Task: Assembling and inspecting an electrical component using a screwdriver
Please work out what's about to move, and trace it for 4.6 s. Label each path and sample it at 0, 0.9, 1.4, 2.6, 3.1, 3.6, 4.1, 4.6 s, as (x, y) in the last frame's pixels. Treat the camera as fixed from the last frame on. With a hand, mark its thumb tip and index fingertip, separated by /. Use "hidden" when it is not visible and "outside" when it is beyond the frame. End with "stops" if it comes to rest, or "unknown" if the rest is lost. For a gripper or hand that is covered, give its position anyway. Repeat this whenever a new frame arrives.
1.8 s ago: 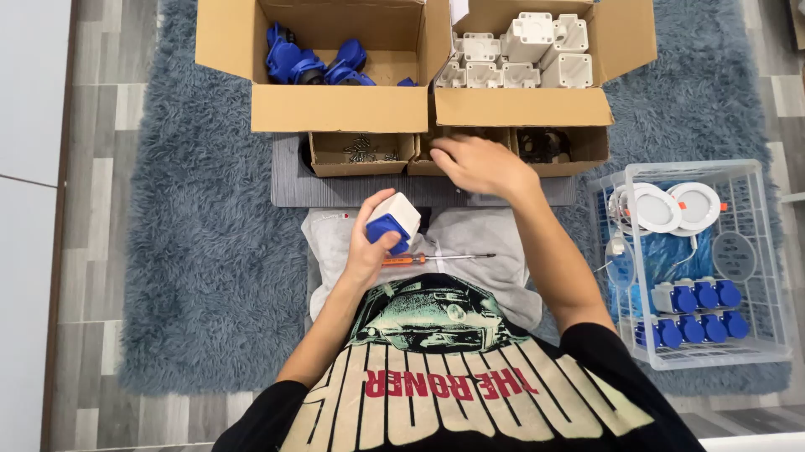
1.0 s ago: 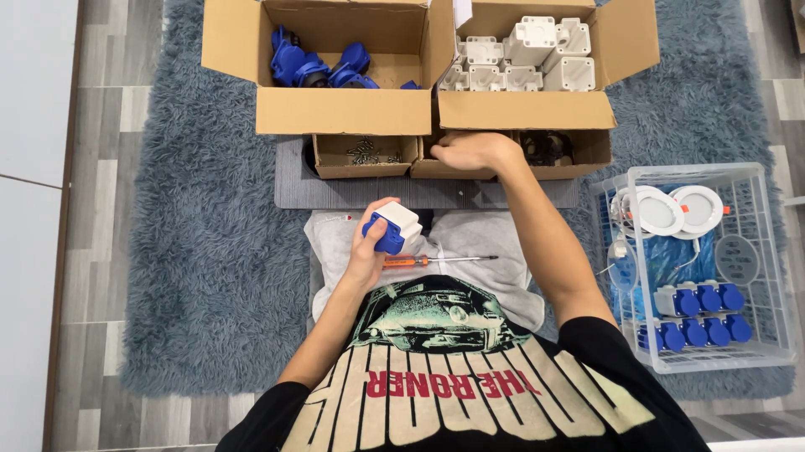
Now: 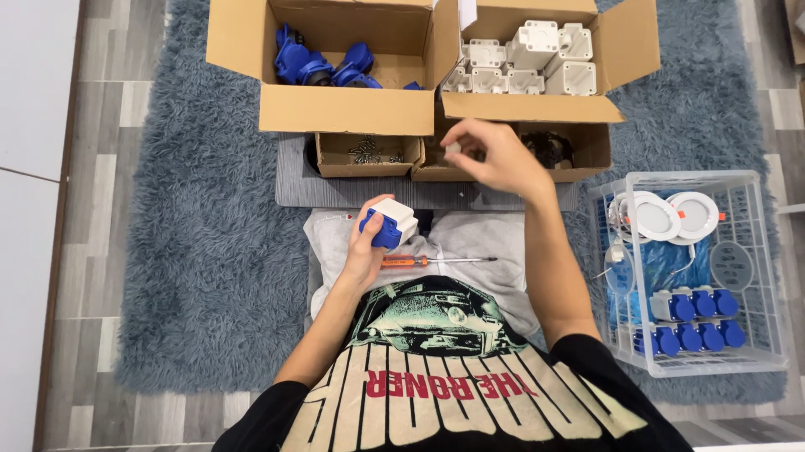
blue and white socket: (389, 225) (387, 226) (386, 223) (401, 234) (400, 225) (407, 224) (421, 238) (433, 258)
small translucent plastic plug: (453, 151) (411, 226) (414, 232) hidden hidden hidden hidden hidden
left hand: (377, 213)/(387, 196) (366, 210)/(389, 197) (361, 209)/(382, 196) (421, 255)/(388, 201) (422, 253)/(391, 192) (429, 252)/(398, 196) (437, 253)/(415, 207) (454, 284)/(430, 232)
right hand: (453, 160)/(447, 144) (415, 227)/(410, 221) (418, 236)/(416, 231) (426, 231)/(426, 219) (427, 232)/(425, 215) (430, 220)/(426, 211) (462, 209)/(439, 202) (461, 186)/(440, 213)

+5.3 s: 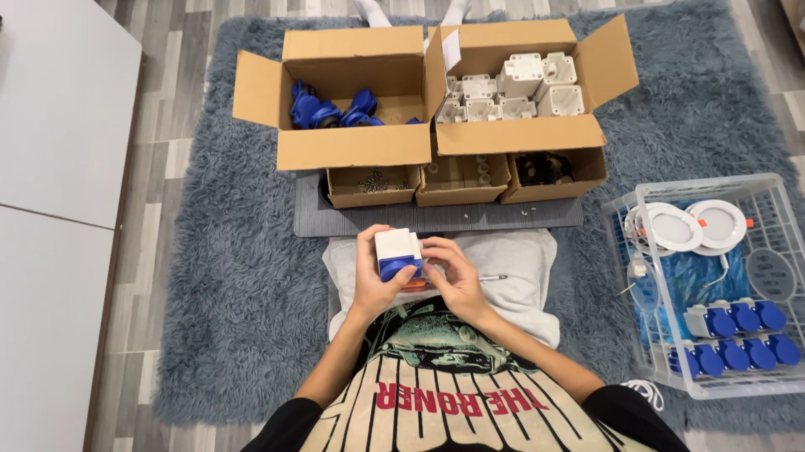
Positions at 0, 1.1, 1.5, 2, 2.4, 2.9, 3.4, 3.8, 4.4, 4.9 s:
blue and white socket: (399, 254) (436, 277) (392, 236) (410, 230) (404, 227) (403, 226) (404, 226) (404, 231) stops
orange-handled screwdriver: (438, 282) (438, 282) (433, 285) (431, 291) (437, 291) (416, 301) (447, 248) (422, 185) (394, 176) (396, 187)
left hand: (419, 269)/(388, 229) (452, 303)/(443, 249) (393, 228)/(395, 214) (423, 243)/(409, 210) (424, 236)/(402, 208) (423, 239)/(400, 208) (415, 246)/(395, 211) (420, 251)/(400, 210) (430, 247)/(404, 213) (386, 218)/(375, 196)
right hand: (425, 266)/(419, 249) (443, 242)/(426, 264) (442, 289)/(440, 283) (468, 294)/(459, 288) (457, 301)/(453, 290) (413, 306)/(415, 294) (465, 257)/(470, 194) (462, 184)/(502, 158) (422, 172)/(444, 141) (418, 187)/(432, 164)

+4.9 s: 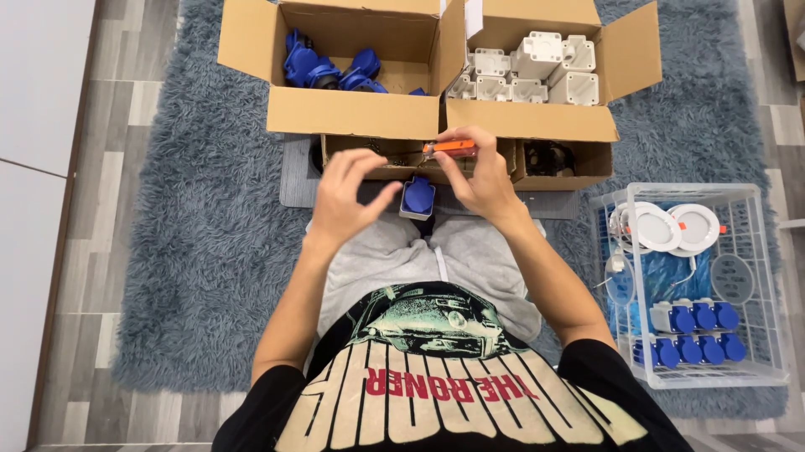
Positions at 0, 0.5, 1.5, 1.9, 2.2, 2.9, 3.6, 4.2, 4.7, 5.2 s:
orange-handled screwdriver: (431, 151) (455, 153) (494, 150) (500, 151) (505, 156) (505, 162) (485, 150) (447, 144) (443, 139) (442, 139)
small metal screw: hidden hidden (389, 157) (397, 158) (397, 164) (394, 177) (432, 192) (424, 183) stops
left hand: (395, 184)/(387, 160) (386, 166)/(388, 148) (378, 156)/(375, 146) (378, 158)/(376, 150) (385, 164)/(394, 162) (395, 182)/(394, 170) (422, 227)/(415, 195) (427, 222)/(413, 188) stops
right hand: (435, 154)/(455, 131) (463, 154)/(494, 125) (523, 147)/(566, 124) (528, 148)/(571, 126) (538, 151)/(581, 129) (537, 162)/(586, 130) (511, 139)/(550, 104) (471, 147)/(477, 94) (431, 136)/(449, 81) (433, 142)/(440, 88)

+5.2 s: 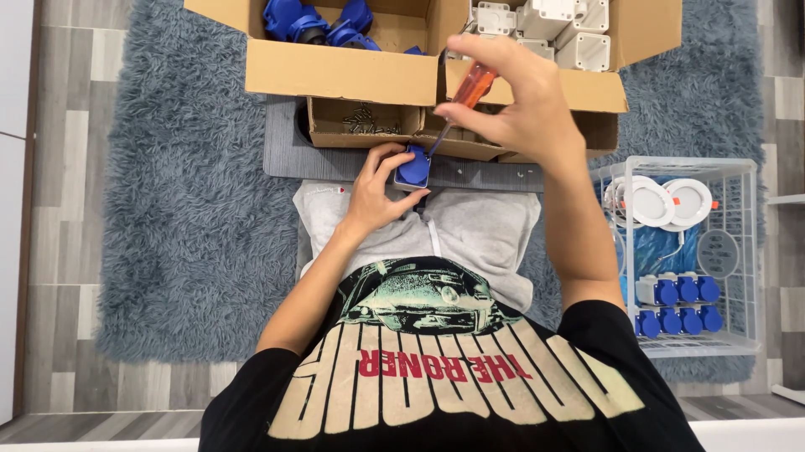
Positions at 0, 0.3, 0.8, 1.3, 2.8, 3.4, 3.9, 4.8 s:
orange-handled screwdriver: (458, 108) (456, 109) (456, 111) (453, 119) (448, 121) (450, 125) (453, 130) (465, 133)
right hand: (440, 108)/(454, 45) (453, 109)/(443, 46) (428, 92)/(455, 34) (462, 128)/(448, 68) (455, 131)/(443, 71) (468, 128)/(446, 77) (453, 132)/(432, 80) (472, 102)/(494, 81)

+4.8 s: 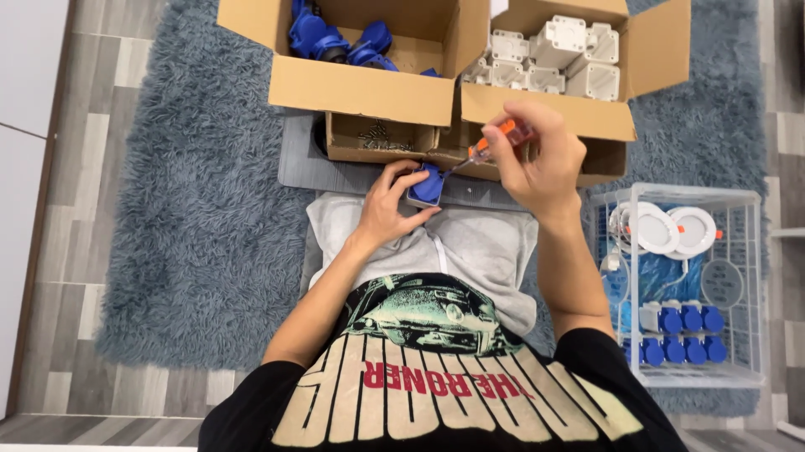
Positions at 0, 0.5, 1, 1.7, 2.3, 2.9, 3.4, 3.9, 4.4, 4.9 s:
orange-handled screwdriver: (479, 151) (477, 124) (452, 129) (457, 139) (523, 134) (532, 138) (535, 141) (535, 145) (531, 142) (504, 124)
small metal screw: hidden hidden hidden hidden (407, 132) (411, 136) (413, 142) (424, 165) (459, 179) (461, 163)
left hand: (439, 208)/(428, 172) (435, 206)/(428, 173) (435, 208)/(416, 177) (418, 181)/(408, 164) (408, 136)/(408, 123) (404, 141)/(405, 131) (406, 147)/(408, 141) (411, 173)/(415, 164) (433, 209)/(432, 176) (447, 202)/(435, 172)
right hand: (488, 122)/(509, 104) (522, 124)/(536, 101) (471, 131)/(490, 117) (477, 136)/(493, 126) (613, 135)/(610, 124) (631, 139)/(625, 126) (620, 144)/(624, 128) (569, 144)/(623, 101) (561, 118)/(595, 90) (517, 113)/(547, 59)

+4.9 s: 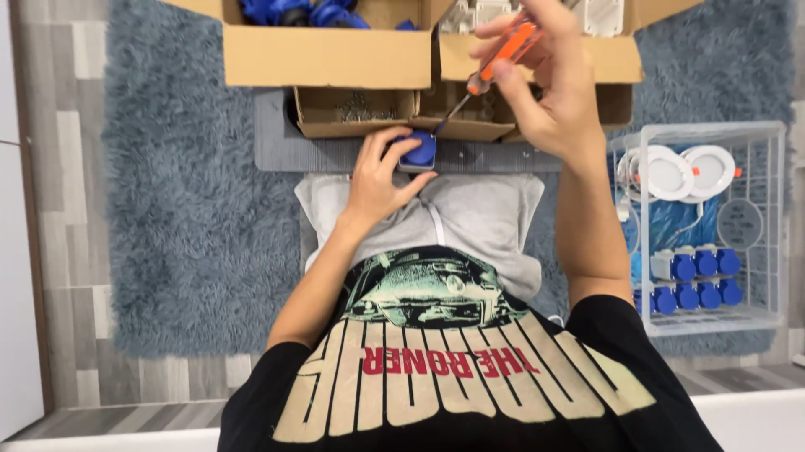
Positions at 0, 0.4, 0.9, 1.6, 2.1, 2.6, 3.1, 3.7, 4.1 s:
orange-handled screwdriver: (479, 83) (461, 84) (462, 95) (454, 104) (454, 102) (456, 102) (453, 116) (456, 103) (458, 97)
right hand: (496, 66)/outside (449, 72)/(467, 2) (478, 99)/(459, 30) (472, 108)/(445, 42) (425, 89)/(449, 19) (447, 100)/(450, 39) (469, 116)/(440, 53) (470, 109)/(453, 34) (433, 82)/(456, 30)

